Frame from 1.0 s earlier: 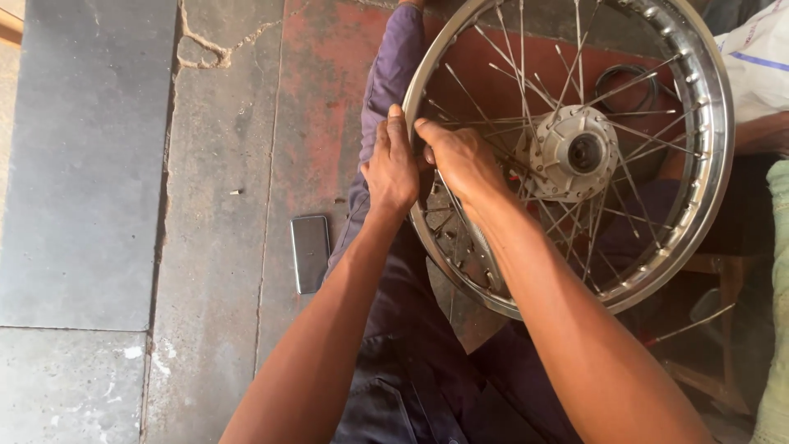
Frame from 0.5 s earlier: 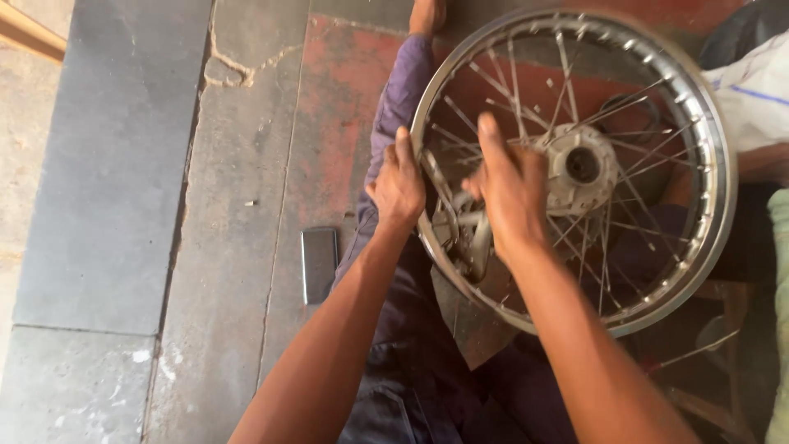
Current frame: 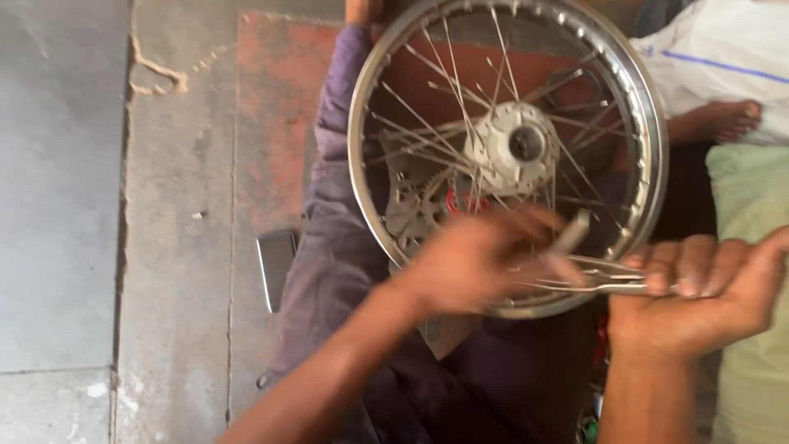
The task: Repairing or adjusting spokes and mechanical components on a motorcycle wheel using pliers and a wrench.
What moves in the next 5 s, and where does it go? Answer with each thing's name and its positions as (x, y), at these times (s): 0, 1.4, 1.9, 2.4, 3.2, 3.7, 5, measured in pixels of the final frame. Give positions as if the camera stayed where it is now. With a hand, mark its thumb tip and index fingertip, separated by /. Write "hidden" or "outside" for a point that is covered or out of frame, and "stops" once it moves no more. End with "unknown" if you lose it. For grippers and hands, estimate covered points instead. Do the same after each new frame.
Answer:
metal locking pliers: (586, 271) (698, 272) (690, 268) (665, 280) (517, 293) (511, 267) (507, 266)
left hand: (543, 266)/(541, 219) (653, 312)/(667, 283) (645, 314)/(677, 274) (559, 318)/(564, 266) (483, 305)/(488, 228) (535, 192)/(550, 226) (480, 180)/(468, 154)
right hand: (788, 259)/(706, 306) (679, 267)/(787, 260) (650, 253)/(768, 246) (652, 255)/(772, 254) (567, 276)/(615, 285) (579, 227)/(582, 217) (543, 272)/(511, 185)

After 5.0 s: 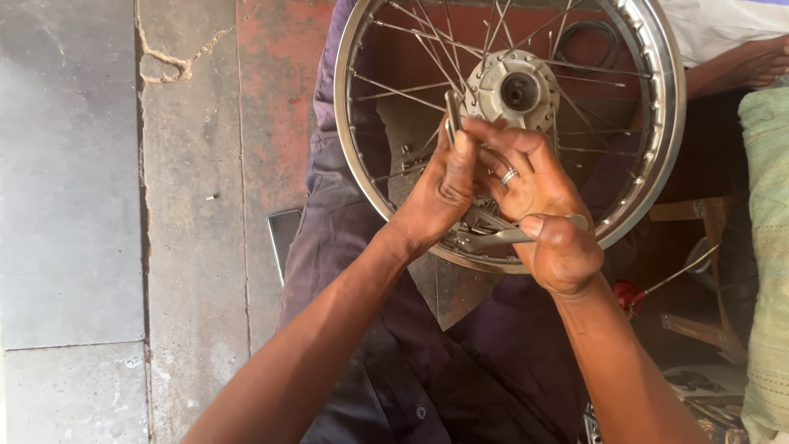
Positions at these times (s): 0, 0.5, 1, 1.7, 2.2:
left hand: (462, 136)/(460, 113) (484, 164)/(476, 103) (476, 218)/(490, 154) (471, 223)/(472, 213) (470, 219)/(473, 207)
right hand: (519, 227)/(489, 136) (530, 210)/(506, 145) (573, 257)/(531, 201) (566, 245)/(525, 139) (564, 236)/(500, 151)

